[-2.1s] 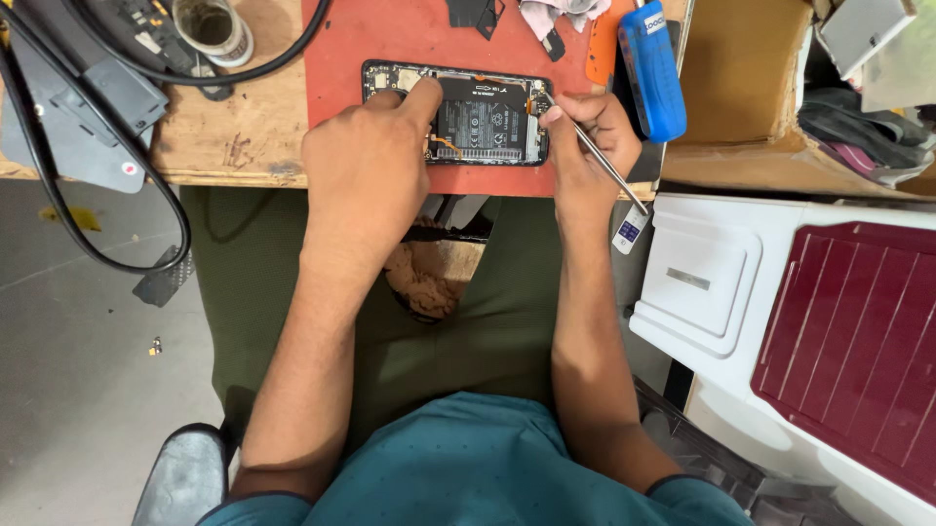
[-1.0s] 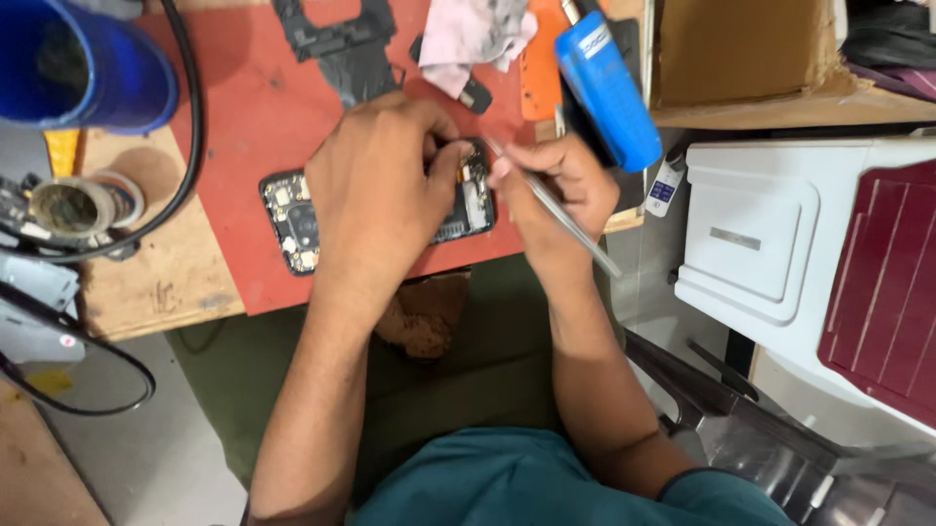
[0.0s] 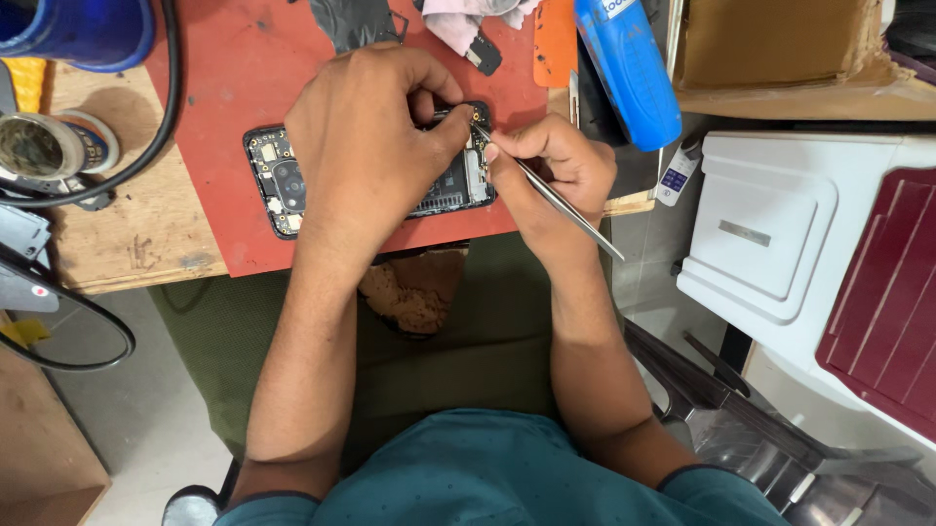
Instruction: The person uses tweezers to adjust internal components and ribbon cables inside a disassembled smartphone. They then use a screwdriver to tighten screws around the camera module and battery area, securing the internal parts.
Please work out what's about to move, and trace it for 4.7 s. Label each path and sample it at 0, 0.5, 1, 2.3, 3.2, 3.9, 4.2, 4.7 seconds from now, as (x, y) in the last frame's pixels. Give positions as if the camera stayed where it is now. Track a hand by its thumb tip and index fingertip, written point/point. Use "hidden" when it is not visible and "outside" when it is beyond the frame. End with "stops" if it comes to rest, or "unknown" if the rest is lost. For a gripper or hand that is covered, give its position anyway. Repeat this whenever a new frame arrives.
metal tweezers: (550, 193) (555, 190) (558, 186) (567, 182) (553, 200) (565, 186) stops
right hand: (490, 143)/(505, 158) (495, 143)/(507, 154) (495, 144)/(504, 151) (504, 131)/(511, 134) (491, 143)/(498, 152) (499, 136)/(507, 148) (500, 138)/(507, 146) (492, 141)/(499, 150)

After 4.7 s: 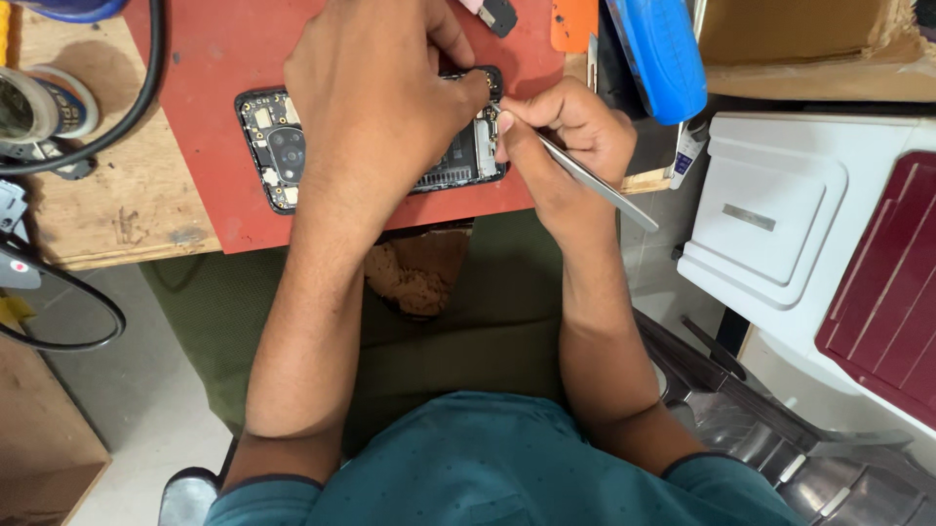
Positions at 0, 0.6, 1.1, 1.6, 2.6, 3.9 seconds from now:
metal tweezers: (576, 168) (599, 144) (589, 156) (585, 151) (540, 154) (554, 179)
left hand: (466, 81)/(444, 59) (476, 81)/(448, 57) (480, 77)/(452, 61) (482, 77)/(457, 61) (472, 61)/(456, 61) (481, 63)/(452, 48)
right hand: (505, 114)/(512, 123) (530, 98)/(533, 113) (517, 105)/(524, 118) (534, 93)/(538, 79) (497, 94)/(510, 80) (505, 127)/(518, 101)

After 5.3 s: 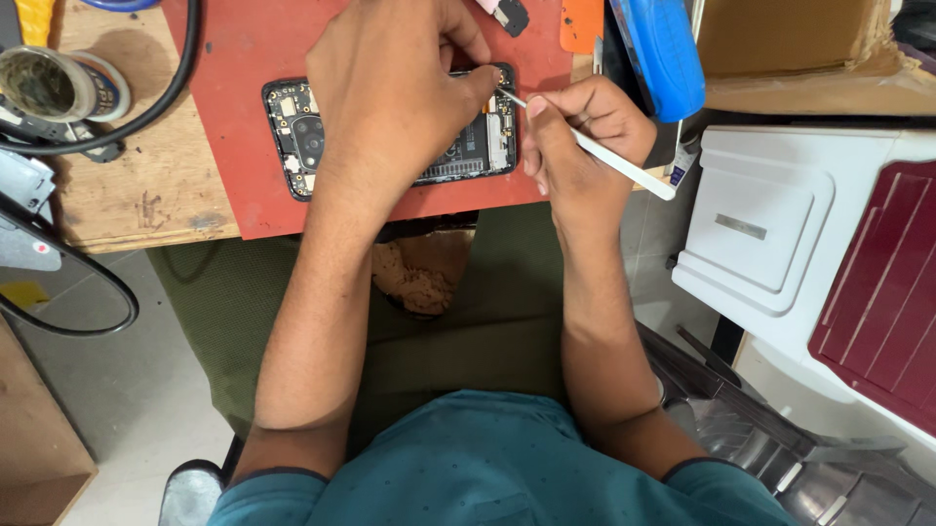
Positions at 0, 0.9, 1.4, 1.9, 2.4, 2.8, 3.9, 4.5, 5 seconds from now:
metal tweezers: (588, 143) (576, 162) (584, 146) (577, 157) (570, 166) (574, 158) (580, 141) stops
right hand: (540, 97)/(540, 114) (523, 110)/(528, 119) (535, 100)/(537, 117) (528, 114)/(535, 119) (517, 112)/(528, 127) (522, 108)/(531, 125) (532, 96)/(534, 116) stops

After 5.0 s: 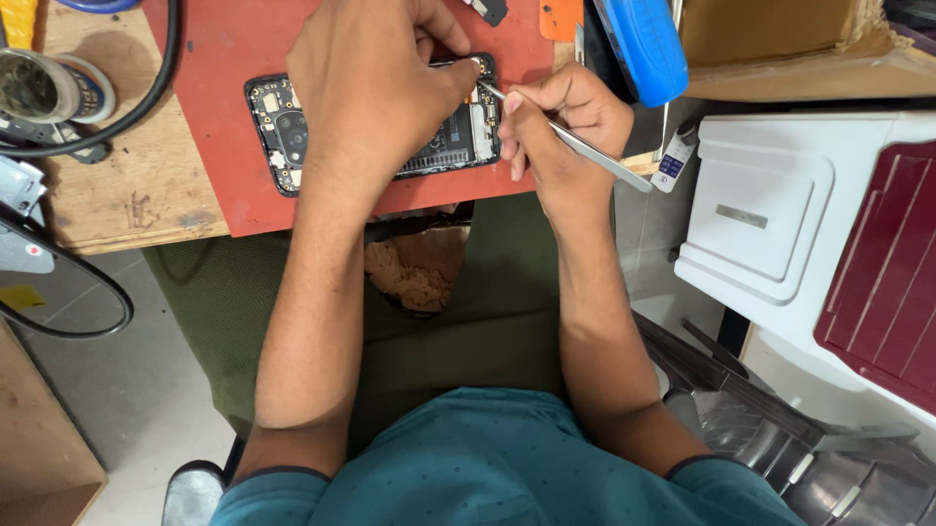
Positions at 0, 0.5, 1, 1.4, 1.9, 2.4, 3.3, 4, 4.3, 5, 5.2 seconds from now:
metal tweezers: (566, 136) (581, 126) (573, 128) (568, 142) (556, 156) (565, 145) (573, 142) (587, 137) (593, 122) (584, 114) (582, 112)
left hand: (466, 69)/(449, 51) (473, 70)/(454, 55) (461, 71)/(444, 53) (468, 60)/(446, 37) (463, 59)/(453, 49) (473, 64)/(441, 38) (475, 47)/(459, 42) (479, 44)/(457, 42) outside (272, 54)/(257, 49) (270, 53)/(257, 53)
right hand: (517, 91)/(523, 109) (526, 85)/(528, 104) (519, 87)/(523, 104) (507, 93)/(518, 110) (500, 99)/(516, 117) (506, 91)/(520, 108) (513, 88)/(524, 104) (520, 75)/(534, 93) (539, 68)/(544, 61) (536, 65)/(550, 86) (533, 61)/(547, 82)

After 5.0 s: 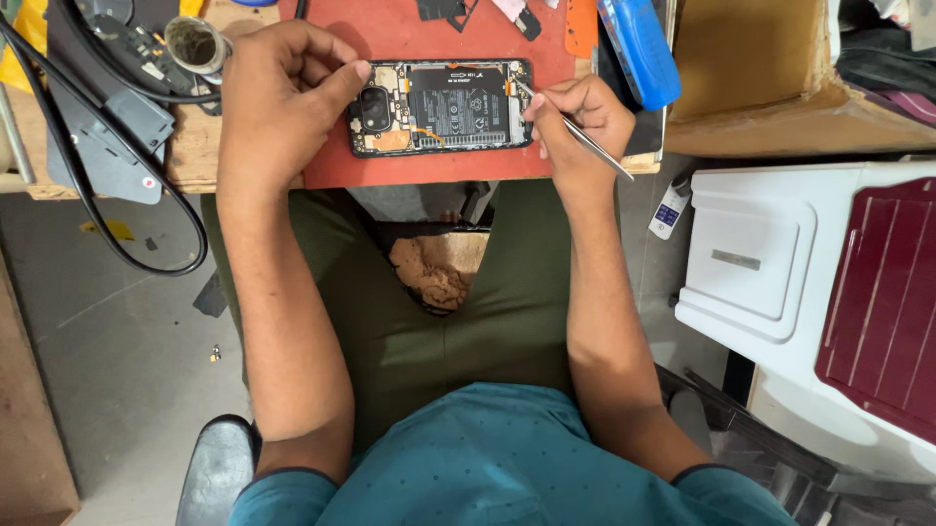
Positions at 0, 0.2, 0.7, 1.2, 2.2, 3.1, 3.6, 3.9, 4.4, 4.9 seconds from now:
metal tweezers: (576, 131) (574, 130) (575, 127) (441, 193) (443, 191) (440, 183) (443, 164) (446, 154) (516, 148) (527, 163)
left hand: (359, 69)/(349, 65) (359, 67)/(349, 67) (350, 60)/(338, 75) (337, 76)/(319, 55) (342, 85)/(315, 66) (354, 94)/(324, 75) (359, 99)/(329, 75) (365, 104)/(332, 77) (370, 110)/(349, 104) (540, 253)/(543, 226)
right hand: (541, 96)/(551, 110) (539, 93)/(549, 108) (537, 92)/(550, 109) (411, 164)/(423, 160) (415, 154)/(429, 166) (404, 141)/(410, 146) (407, 126)/(411, 128) (413, 118)/(414, 116) (481, 130)/(467, 98) (556, 248)/(491, 123)

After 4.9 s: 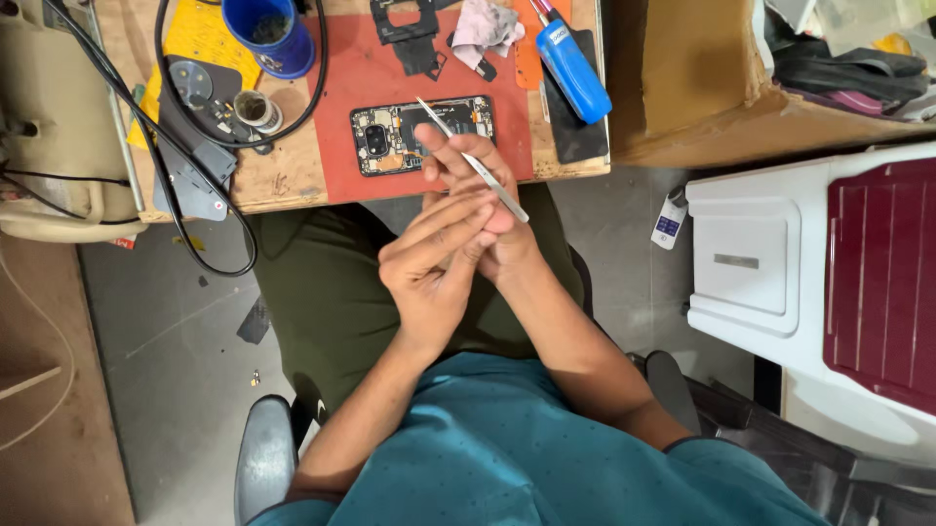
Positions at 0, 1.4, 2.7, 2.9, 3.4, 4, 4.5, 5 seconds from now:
metal tweezers: (472, 161) (516, 71) stops
black plastic motherboard cover: (407, 29) (407, 29) (414, 61) (420, 94) (412, 154) (413, 172) (406, 156) (401, 154)
left hand: (491, 226)/(488, 204) (368, 179)/(358, 178) (387, 226)/(355, 128) (395, 201)/(350, 117) (435, 183)/(420, 127) (393, 158)/(412, 155) (362, 142)/(368, 119) (380, 161)/(364, 131)
right hand: (503, 222)/(456, 143) (539, 60)/(511, 3) (412, 63)/(418, 20) (431, 90)/(448, 87) (410, 140)/(417, 121) (427, 209)/(414, 135) (420, 193)/(410, 135) (420, 193)/(397, 124)

